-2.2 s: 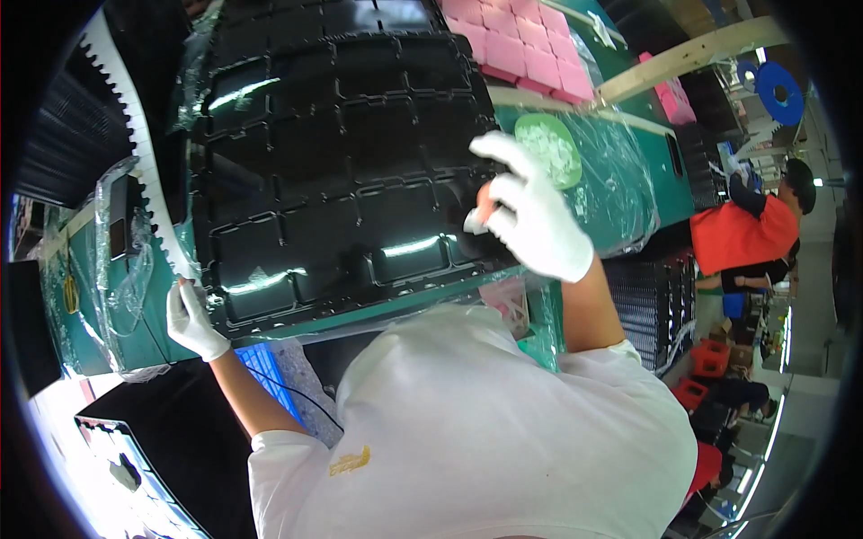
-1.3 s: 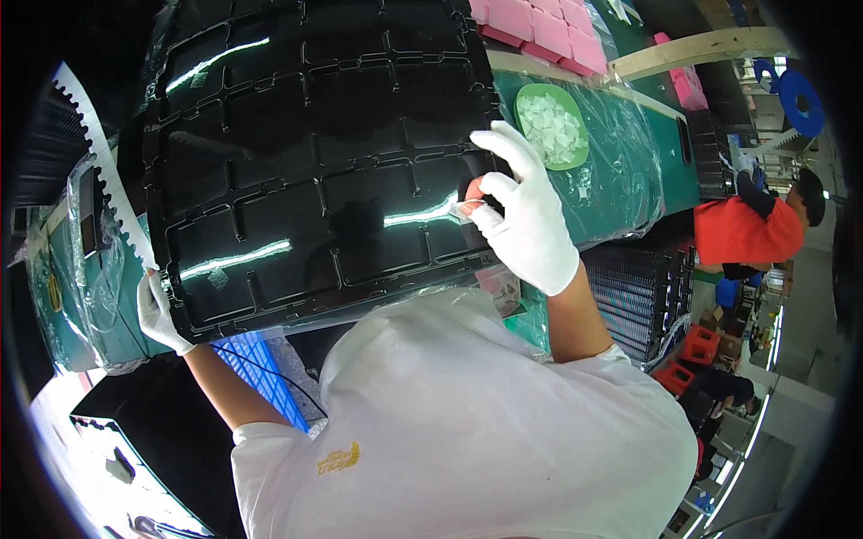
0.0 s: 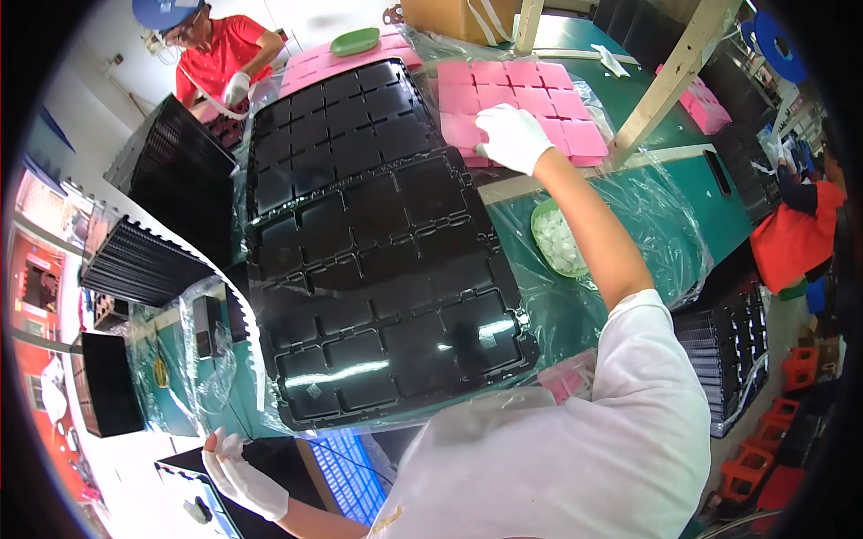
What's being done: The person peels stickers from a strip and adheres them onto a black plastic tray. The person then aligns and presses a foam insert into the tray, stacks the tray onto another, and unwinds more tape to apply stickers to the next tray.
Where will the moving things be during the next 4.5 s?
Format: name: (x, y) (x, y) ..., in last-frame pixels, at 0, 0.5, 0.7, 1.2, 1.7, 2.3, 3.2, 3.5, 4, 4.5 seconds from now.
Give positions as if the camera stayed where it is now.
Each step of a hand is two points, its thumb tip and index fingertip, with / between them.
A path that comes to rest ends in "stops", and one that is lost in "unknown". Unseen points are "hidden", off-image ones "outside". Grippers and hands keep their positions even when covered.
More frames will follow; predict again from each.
pink foam insert sheet: (519, 105) (559, 92) (575, 115) (447, 267) (393, 349) (339, 328) (361, 286) (352, 276) (372, 357) (362, 296)
left hand: (219, 448)/(216, 430) (386, 170)/(402, 174) (389, 79)/(432, 127) (335, 276)/(339, 252) (359, 311)/(355, 292) (287, 329)/(280, 324) (285, 341)/(286, 345) (268, 327)/(268, 335) (168, 394)/(155, 380) (276, 334)/(278, 328)
right hand: (479, 138)/(484, 129) (519, 95)/(519, 97) (506, 205)/(508, 199) (595, 238)/(583, 232) (548, 214)/(543, 205) (471, 246)/(487, 240) (496, 259)/(509, 253) (499, 245)/(509, 237) (582, 235)/(585, 210) (492, 246)/(502, 240)

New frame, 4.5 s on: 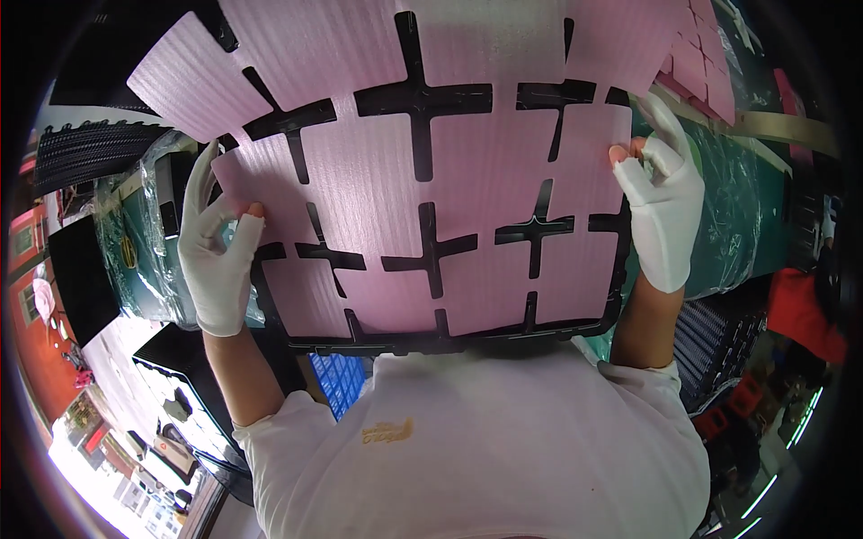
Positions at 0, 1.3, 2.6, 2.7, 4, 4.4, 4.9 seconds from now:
pink foam insert sheet: (425, 191) (426, 170) (422, 172) (421, 172) (417, 169) stops
left hand: (254, 214)/(258, 203) (265, 211)/(260, 217) (259, 211)/(251, 211) (260, 211)/(252, 213) (262, 207)/(253, 222) stops
right hand: (609, 154)/(623, 151) (600, 161)/(614, 156) (590, 169)/(603, 165) (589, 168)/(602, 166) (580, 169)/(593, 173) stops

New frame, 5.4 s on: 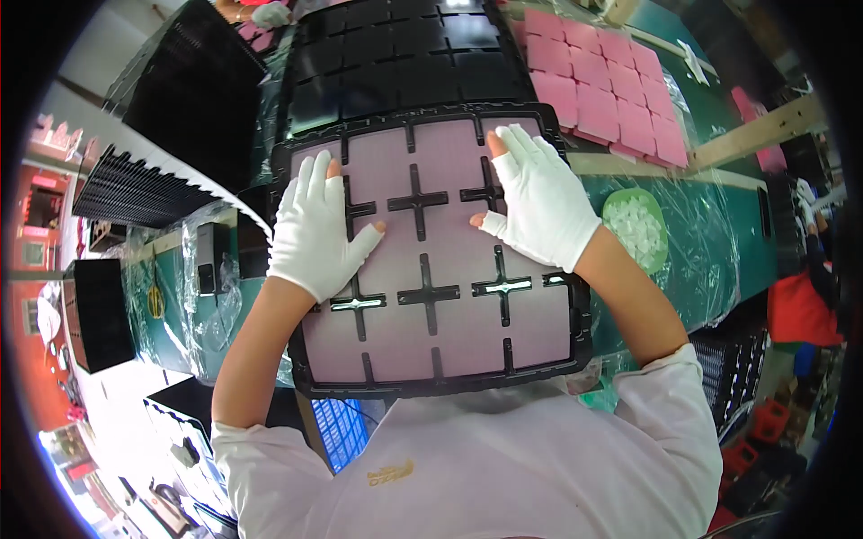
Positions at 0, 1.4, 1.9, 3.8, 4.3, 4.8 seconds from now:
pink foam insert sheet: (423, 248) (424, 263) (441, 271) (433, 253) stops
left hand: (373, 225)/(331, 166) (315, 300)/(289, 263) (341, 297)/(303, 241) (311, 268)/(295, 279) (308, 277)/(301, 281) (306, 276)/(300, 277)
right hand: (482, 213)/(497, 131) (598, 267)/(599, 239) (605, 265)/(589, 249) (568, 251)/(576, 253) (571, 256)/(579, 251) (576, 257)/(582, 253)

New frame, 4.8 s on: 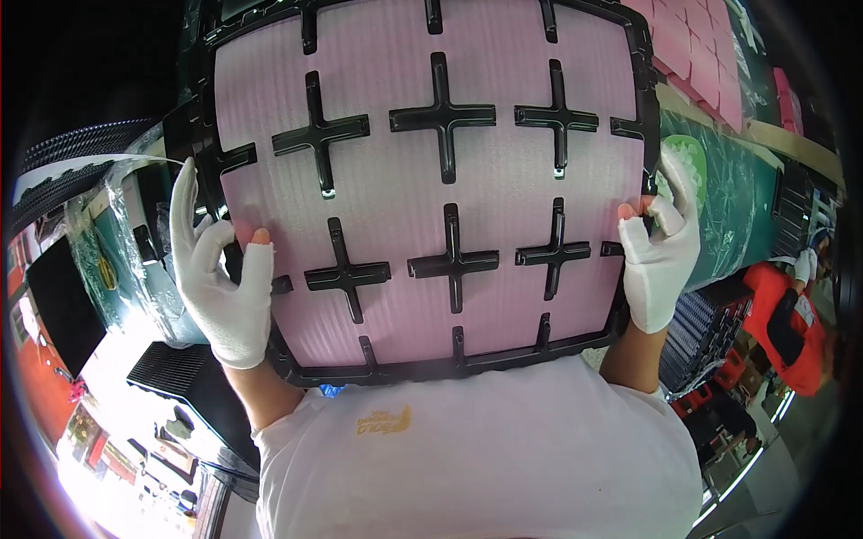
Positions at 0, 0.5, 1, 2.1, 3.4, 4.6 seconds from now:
right hand: (624, 208)/(633, 207) (623, 206)/(634, 203) (618, 207)/(630, 202) (619, 205)/(631, 205) (620, 202)/(632, 204) (606, 203)/(619, 209)

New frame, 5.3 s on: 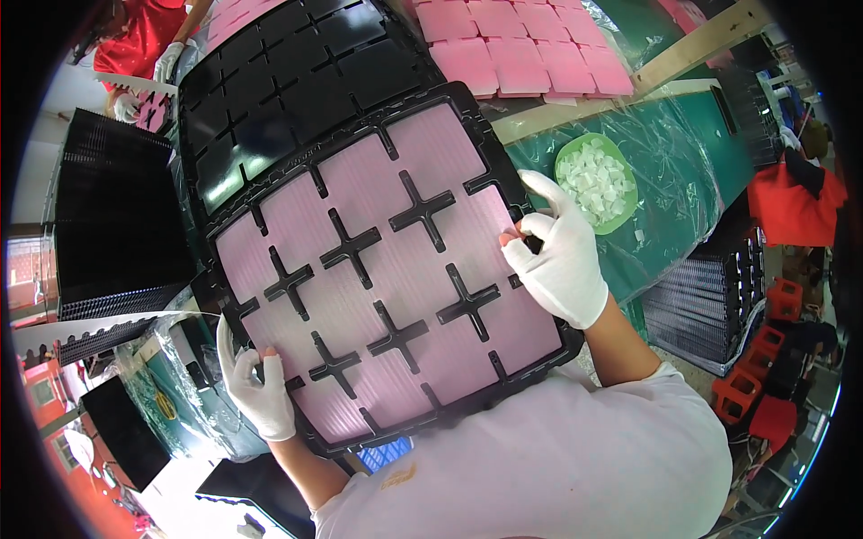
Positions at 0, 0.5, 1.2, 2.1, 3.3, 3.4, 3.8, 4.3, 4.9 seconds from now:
left hand: (269, 354)/(269, 363) (269, 356)/(268, 367) (267, 350)/(266, 360) (268, 352)/(263, 361) (255, 361)/(250, 363) (235, 379)/(219, 369) (326, 303)/(255, 259) (317, 313)/(247, 265) (314, 260)/(249, 220)
right hand: (507, 242)/(520, 241) (505, 245)/(520, 241) (510, 237)/(522, 235) (507, 240)/(523, 236) (525, 222)/(540, 219) (531, 210)/(551, 179) (436, 245)/(431, 147) (438, 231)/(422, 133) (409, 216)/(406, 126)

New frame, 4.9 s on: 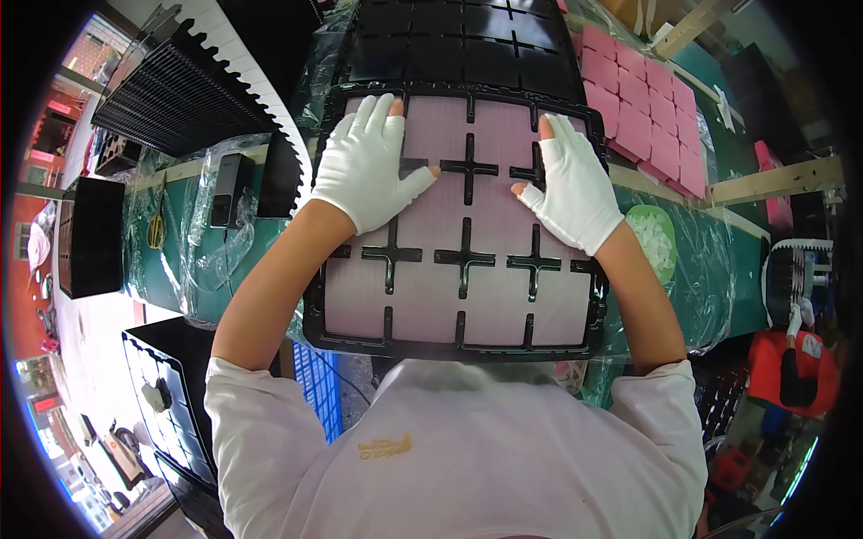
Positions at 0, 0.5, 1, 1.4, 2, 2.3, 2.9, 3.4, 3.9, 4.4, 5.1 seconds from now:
left hand: (425, 165)/(396, 101) (423, 162)/(388, 108) (422, 171)/(387, 113) (416, 168)/(381, 108) (428, 163)/(391, 103) (411, 179)/(388, 110) (397, 195)/(393, 116) (393, 241)/(392, 152) (464, 265)/(504, 183) (508, 282)/(573, 215) (497, 287)/(572, 230)
right hand: (515, 180)/(552, 117) (512, 182)/(546, 118) (519, 199)/(558, 132) (521, 179)/(561, 122) (515, 163)/(548, 96) (527, 178)/(547, 103) (547, 192)/(547, 124) (591, 250)/(602, 151) (568, 298)/(590, 198) (578, 325)/(597, 223) (569, 389)/(561, 300)

